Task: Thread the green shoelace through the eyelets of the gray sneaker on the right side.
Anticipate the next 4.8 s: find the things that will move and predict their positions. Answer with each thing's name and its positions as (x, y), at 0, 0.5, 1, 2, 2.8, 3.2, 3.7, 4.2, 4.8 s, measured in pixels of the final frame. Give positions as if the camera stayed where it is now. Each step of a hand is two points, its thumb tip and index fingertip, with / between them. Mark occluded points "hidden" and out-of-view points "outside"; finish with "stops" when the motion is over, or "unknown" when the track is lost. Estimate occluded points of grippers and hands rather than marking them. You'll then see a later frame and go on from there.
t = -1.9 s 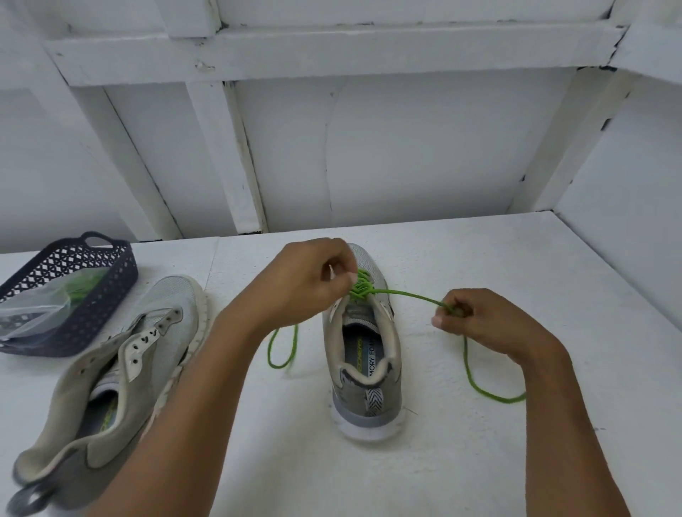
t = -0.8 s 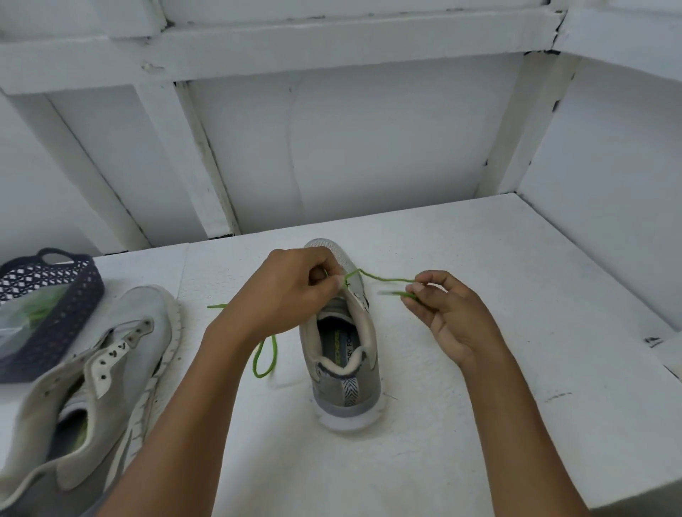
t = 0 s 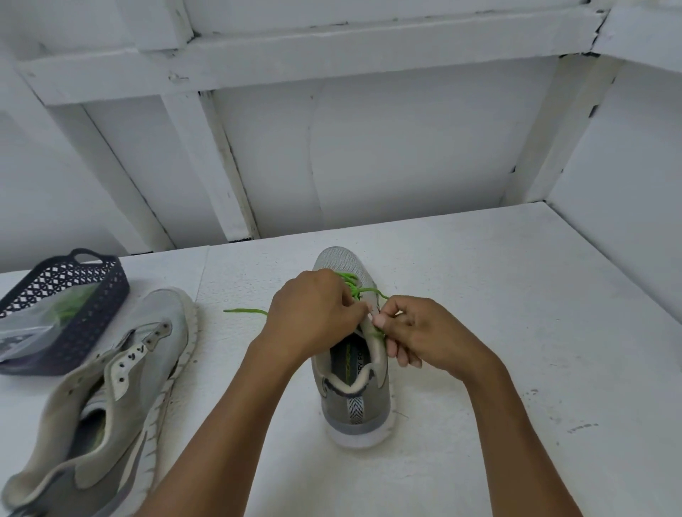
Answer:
green shoelace: (353, 285) (349, 281) (354, 283) (347, 284) (348, 286) (336, 291) (340, 292) (334, 298) (335, 289)
left hand: (366, 298)/(345, 318) (360, 299)/(344, 314) (365, 297)/(355, 313) (360, 310)/(358, 307) (358, 309)/(354, 317) (299, 255)/(293, 269) (319, 319)/(305, 317) (313, 286)/(303, 309) (290, 339)/(277, 315)
right hand: (371, 317)/(382, 332) (382, 298)/(392, 284) (372, 295)/(386, 292) (369, 307)/(368, 305) (369, 306)/(370, 307) (357, 316)/(379, 298) (360, 316)/(390, 283) (367, 315)/(383, 300) (343, 312)/(337, 312)

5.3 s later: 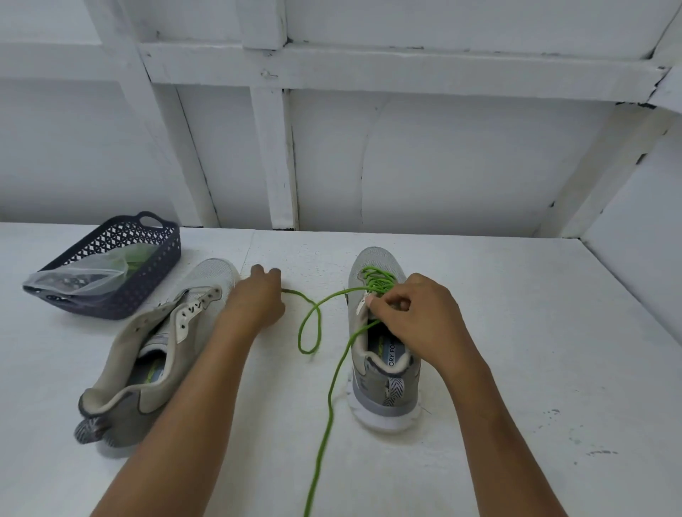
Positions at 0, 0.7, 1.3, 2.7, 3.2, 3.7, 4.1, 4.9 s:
left hand: (269, 296)/(273, 277) (321, 268)/(338, 257) (352, 299)/(352, 296) (375, 301)/(365, 292) (373, 297)/(369, 280) (373, 296)/(362, 258) (370, 296)/(361, 259) (363, 272)/(369, 275)
right hand: (369, 293)/(374, 308) (381, 299)/(378, 301) (369, 307)/(371, 301) (383, 307)/(383, 308) (426, 288)/(427, 300) (405, 317)/(413, 335) (467, 254)/(471, 276) (390, 275)/(389, 274)

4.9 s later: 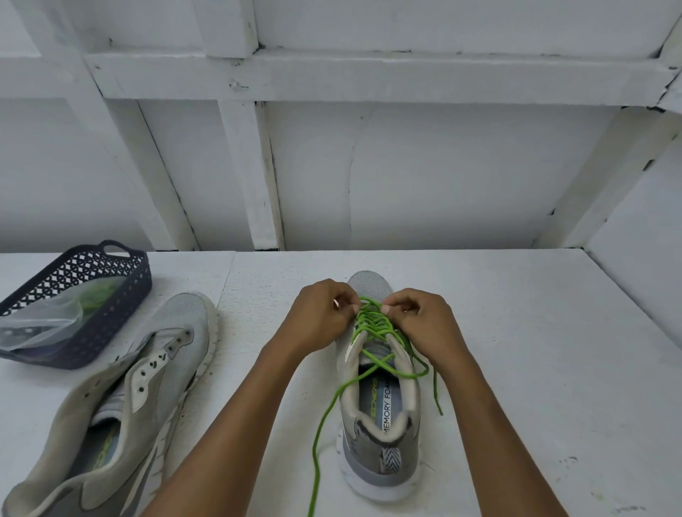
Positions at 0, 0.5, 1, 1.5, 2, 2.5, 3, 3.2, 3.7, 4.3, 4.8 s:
left hand: (353, 304)/(359, 307) (352, 298)/(355, 302) (354, 308)/(358, 316) (355, 316)/(354, 316) (344, 308)/(346, 314) (360, 321)/(362, 321) (363, 316)/(365, 322) (366, 314)/(366, 321) (354, 326)/(359, 330) (368, 319)/(374, 321) (356, 311)/(355, 324)
right hand: (383, 306)/(381, 305) (389, 302)/(389, 303) (387, 313)/(382, 316) (387, 320)/(388, 318) (398, 312)/(395, 319) (385, 324)/(382, 325) (384, 320)/(381, 325) (383, 322)/(381, 327) (380, 330)/(379, 335) (369, 327)/(379, 328) (387, 324)/(377, 324)

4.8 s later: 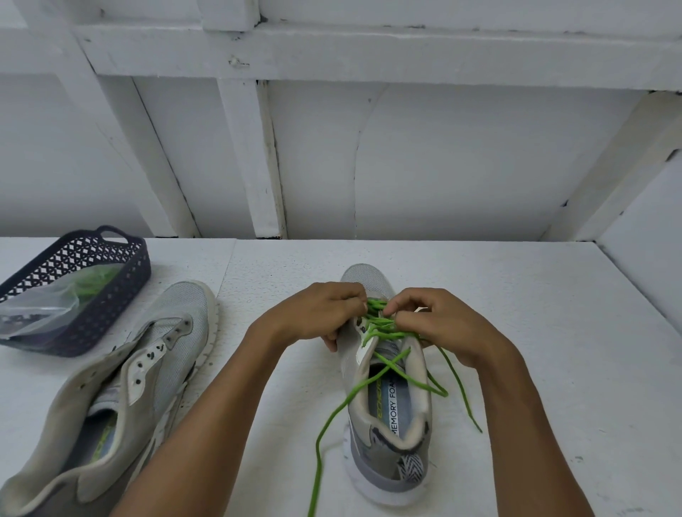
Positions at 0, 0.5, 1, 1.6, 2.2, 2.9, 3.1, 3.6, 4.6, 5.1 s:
gray sneaker: (385, 384) (383, 384) (384, 382) (368, 377) stops
left hand: (360, 305)/(359, 318) (360, 308)/(365, 317) (360, 309)/(358, 315) (351, 303)/(353, 306) (352, 308)/(353, 309) (364, 315)/(368, 321) (360, 311)/(364, 322) (348, 306)/(348, 310) (372, 306)/(362, 314) (350, 305)/(350, 305)
right hand: (392, 319)/(381, 318) (380, 317)/(380, 322) (397, 308)/(394, 319) (403, 309)/(405, 312) (399, 304)/(396, 310) (374, 316)/(381, 325) (375, 315)/(387, 328) (399, 301)/(393, 305) (371, 301)/(379, 316) (399, 304)/(404, 309)

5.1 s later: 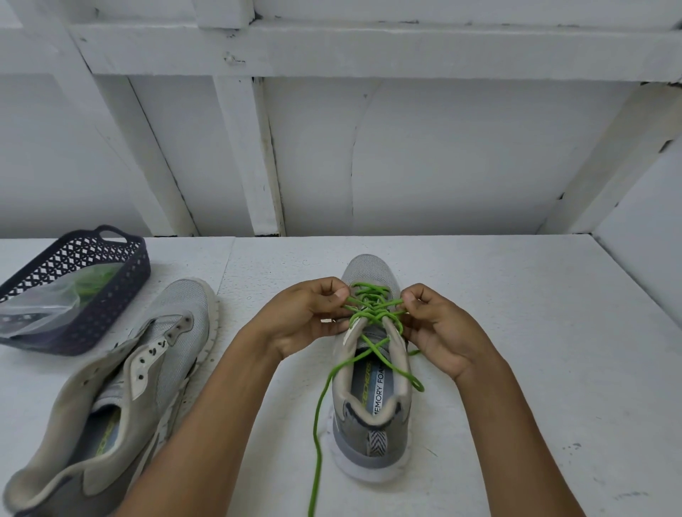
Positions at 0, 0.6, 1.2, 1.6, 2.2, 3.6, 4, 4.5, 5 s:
left hand: (349, 299)/(349, 299) (364, 310)/(349, 309) (359, 304)/(363, 312) (352, 300)/(352, 310) (346, 292)/(348, 307) (332, 315)/(332, 325) (360, 312)/(355, 322) (320, 312)/(313, 319) (345, 369)/(327, 378)
right hand: (397, 298)/(402, 302) (383, 315)/(379, 311) (387, 309)/(382, 317) (395, 306)/(395, 314) (398, 301)/(401, 312) (423, 323)/(420, 332) (382, 309)/(388, 323) (426, 307)/(418, 323) (394, 378)/(399, 351)

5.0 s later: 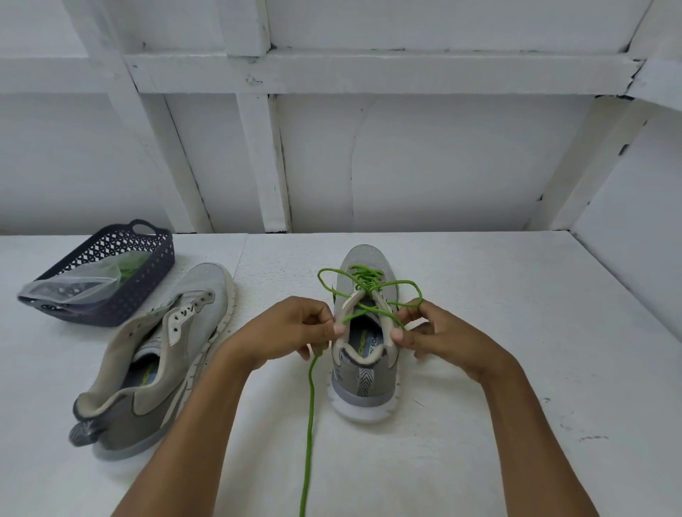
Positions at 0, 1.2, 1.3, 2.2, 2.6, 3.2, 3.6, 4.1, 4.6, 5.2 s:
green shoelace: (368, 288) (366, 292) (364, 291) (366, 274) (370, 252) (377, 249) (369, 261) stops
left hand: (344, 328)/(329, 337) (337, 303)/(321, 321) (331, 294)/(317, 314) (346, 174)/(357, 182) (362, 125)/(385, 129) (395, 220)/(396, 237) (324, 109)/(348, 133) (315, 46)/(340, 57) (405, 84)/(383, 122) (358, 84)/(382, 99)
right hand: (385, 333)/(391, 318) (379, 320)/(399, 336) (383, 314)/(399, 330) (410, 170)/(403, 196) (376, 176)/(366, 167) (403, 132)/(387, 139) (413, 127)/(395, 126) (443, 33)/(407, 68) (393, 29)/(363, 81) (379, 134)/(377, 160)

